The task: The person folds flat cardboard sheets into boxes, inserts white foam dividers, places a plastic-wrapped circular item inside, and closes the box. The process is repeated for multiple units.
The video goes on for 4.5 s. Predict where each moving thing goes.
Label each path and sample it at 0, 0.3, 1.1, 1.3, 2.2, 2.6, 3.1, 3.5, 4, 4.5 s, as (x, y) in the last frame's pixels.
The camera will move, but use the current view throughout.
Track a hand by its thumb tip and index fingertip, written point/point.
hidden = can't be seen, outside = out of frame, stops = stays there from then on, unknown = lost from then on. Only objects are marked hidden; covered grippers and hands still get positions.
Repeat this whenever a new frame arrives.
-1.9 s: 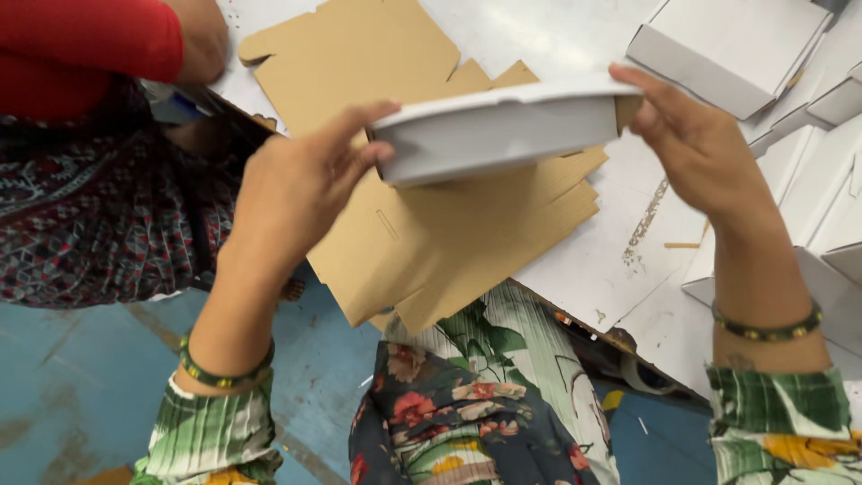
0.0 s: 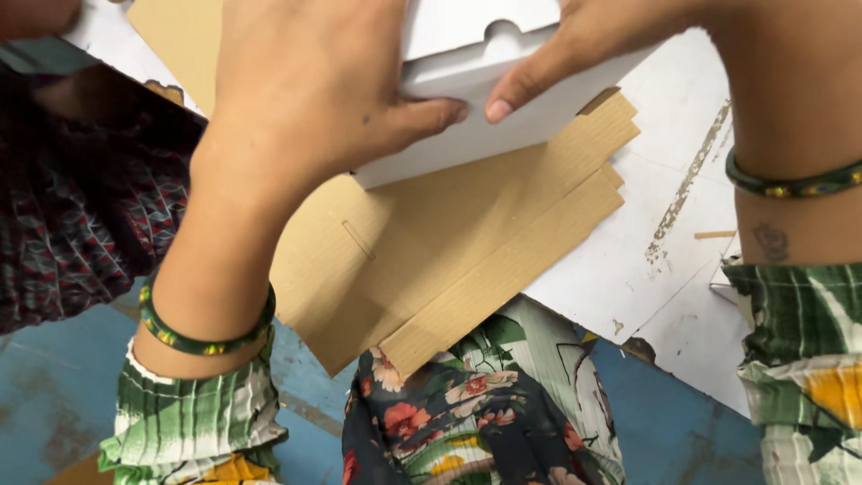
white cardboard box: (492, 88) (521, 80) (473, 96) (477, 98) outside outside outside stops
foldable brown and white cardboard box blank: (431, 202) (431, 202) (431, 202) (431, 202) (431, 202) (431, 202) (395, 165) (411, 170) (422, 212) (428, 219)
left hand: (442, 109)/(401, 10) (446, 112)/outside unknown
right hand: (512, 105)/(576, 69) (497, 39)/outside outside outside outside (690, 19)/outside (576, 101)/(619, 54) (571, 153)/(606, 102) (578, 175)/(617, 126) (596, 263)/(618, 230)

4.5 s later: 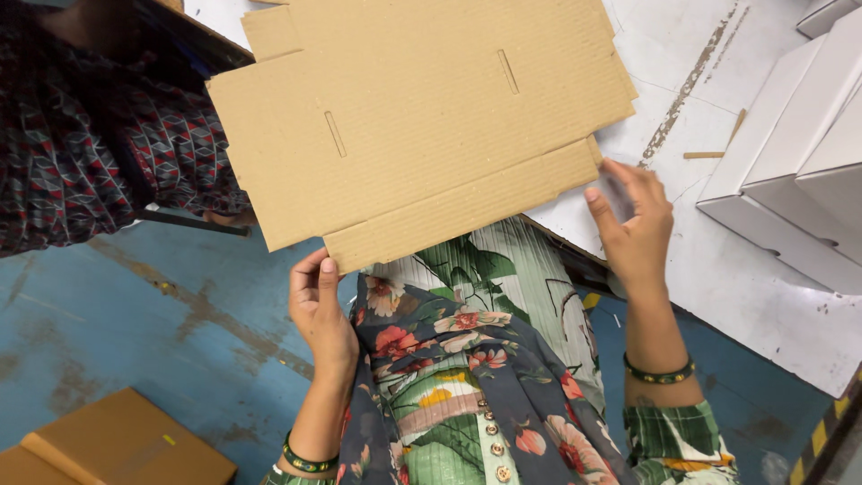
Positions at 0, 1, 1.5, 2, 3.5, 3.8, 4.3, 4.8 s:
foldable brown and white cardboard box blank: (415, 88) (414, 86) (416, 86) (423, 85) (383, 6) outside (406, 6) outside
left hand: (329, 263)/(328, 253) (407, 258)/(396, 234) (426, 254)/(425, 223) (408, 196)/(405, 187) (260, 32)/(252, 25) (266, 8)/outside (338, 24)/outside (309, 61)/(329, 61)
right hand: (587, 189)/(610, 157) (552, 199)/(562, 195) (518, 215)/(529, 197) (508, 159)/(514, 147) outside (501, 4)/outside (449, 80)/(444, 14) (485, 21)/outside

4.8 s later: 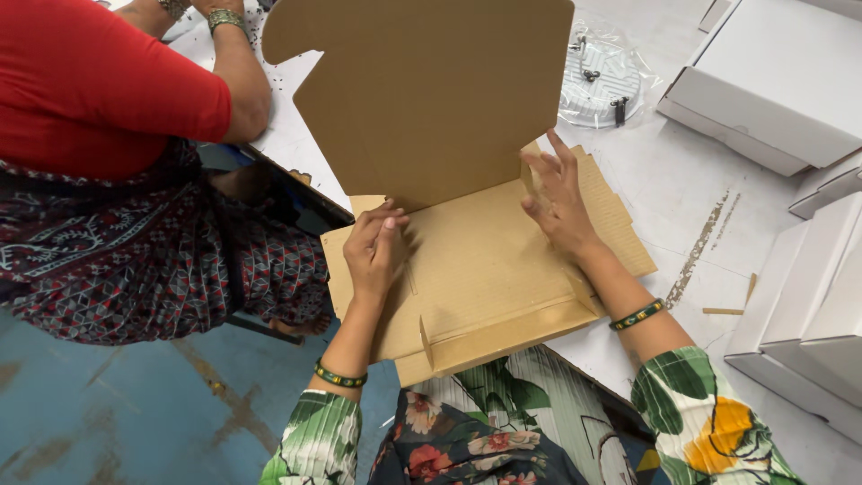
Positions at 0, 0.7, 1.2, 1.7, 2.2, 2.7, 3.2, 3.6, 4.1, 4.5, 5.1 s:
left hand: (387, 218)/(401, 217) (393, 209)/(385, 193) (386, 213)/(383, 197) (386, 217)/(384, 201) (381, 222)/(382, 204) (375, 222)/(378, 209) (387, 214)/(382, 202) (387, 213)/(382, 200) (388, 205)/(388, 195) (391, 209)/(391, 203) (393, 206)/(393, 200)
right hand: (522, 196)/(529, 154) (553, 232)/(549, 179) (587, 340)/(630, 256) (585, 306)/(624, 238) (591, 309)/(614, 224) (594, 316)/(611, 228) (593, 306)/(613, 228) (584, 306)/(586, 240) (584, 296)/(617, 213) (591, 300)/(575, 237) (565, 284)/(547, 235)

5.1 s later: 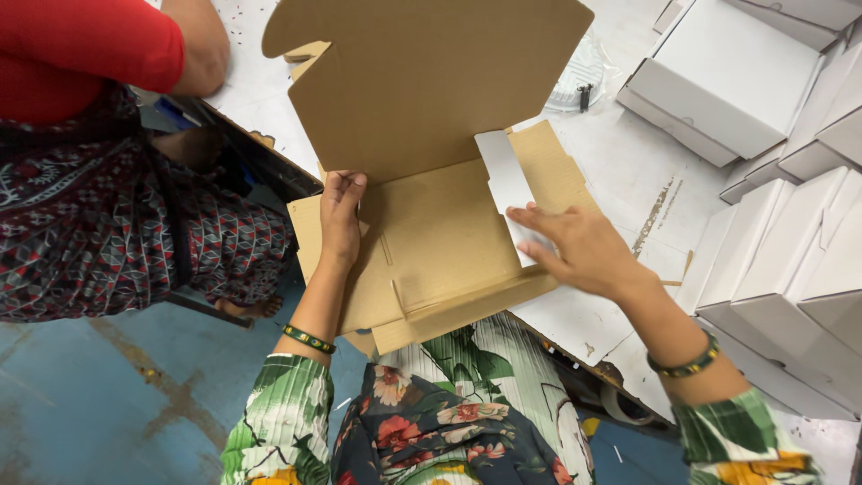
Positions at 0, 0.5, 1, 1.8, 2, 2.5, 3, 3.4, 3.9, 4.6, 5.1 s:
foldable brown and white cardboard box blank: (438, 178) (436, 181) (431, 174) (433, 177) (436, 174) (477, 147) (504, 129) (510, 138) (512, 163) (505, 170) (500, 169)
left hand: (361, 177)/(361, 171) (364, 178)/(364, 167) (363, 179)/(361, 167) (358, 184)/(364, 169) (359, 184)/(364, 174) (384, 154)/(375, 121) (355, 181)/(344, 152) (367, 150)/(351, 107) (402, 162)/(416, 118) (435, 166)/(411, 135) (410, 157)/(408, 141)
right hand: (529, 257)/(513, 209) (507, 225)/(520, 190) (516, 217)/(535, 180) (523, 194)/(535, 165) (525, 194)/(536, 170) (547, 174)/(536, 159) (562, 184)/(546, 182) (544, 213)/(539, 199) (520, 221)/(526, 199) (520, 220)/(524, 201) (519, 228)/(529, 203)

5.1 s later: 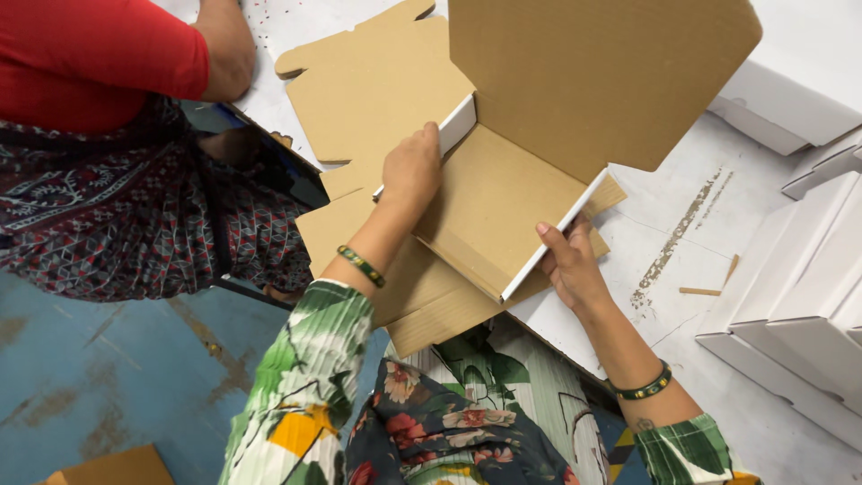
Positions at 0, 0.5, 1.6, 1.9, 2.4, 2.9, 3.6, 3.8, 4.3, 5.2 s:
foldable brown and white cardboard box blank: (525, 162) (526, 162) (492, 167) (487, 163) (451, 168) (445, 165) (448, 170) (447, 166) (451, 166) (455, 172)
plastic-wrapped round white light with driver: (597, 52) (597, 52) (597, 52) (597, 52) (597, 52) (605, 56) (613, 100) (604, 95) (628, 94) (599, 160)
left hand: (432, 152)/(430, 135) (437, 147)/(436, 137) (403, 276)/(411, 233) (373, 233)/(360, 183) (388, 192)/(370, 171) (383, 215)/(369, 185) (386, 213)/(371, 180) (387, 207)/(375, 176) (394, 204)/(379, 173) (395, 174)/(387, 164)
right hand: (542, 226)/(558, 198) (550, 225)/(560, 197) (567, 215)/(559, 188) (567, 204)/(553, 202) (559, 158)/(557, 156) (580, 47)/(639, 13) (593, 50)/(605, 39) (590, 29)/(609, 36) (567, 62)/(585, 62) (670, 125)/(661, 125)

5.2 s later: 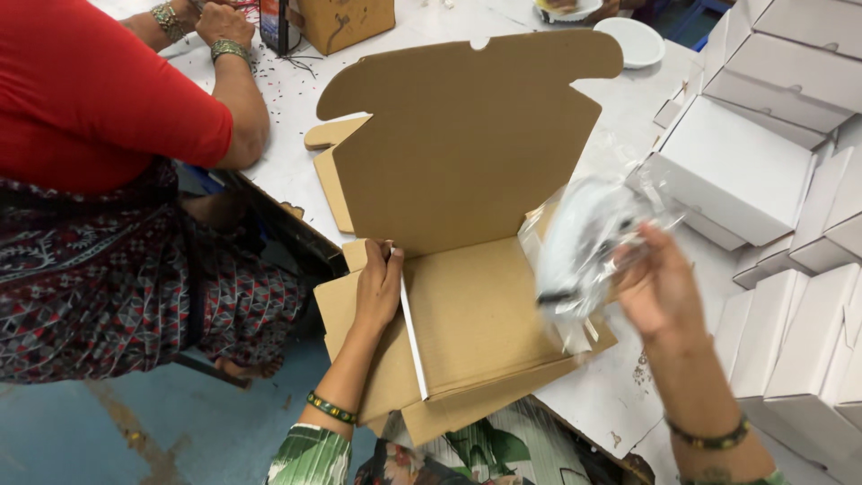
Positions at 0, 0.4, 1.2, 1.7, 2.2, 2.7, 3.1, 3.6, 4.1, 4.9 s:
plastic-wrapped round white light with driver: (590, 249) (465, 296) (471, 317) (469, 309) (472, 318) (476, 328) stops
left hand: (395, 249)/(385, 239) (384, 245)/(375, 233) (377, 269)/(346, 247) (539, 275)/(523, 258) (544, 294)/(534, 291) (540, 356)/(535, 304) (422, 265)/(424, 241) (424, 320)/(424, 302) (419, 328)/(414, 308) (505, 292)/(511, 252)
right hand: (644, 224)/(638, 224) (493, 272)/(487, 279) (625, 309)/(614, 296) (597, 267)/(611, 255) (602, 227)/(590, 227) (491, 266)/(482, 232) (503, 260)/(504, 230) (540, 357)/(547, 322) (544, 335)/(556, 313) (525, 285)/(515, 274)

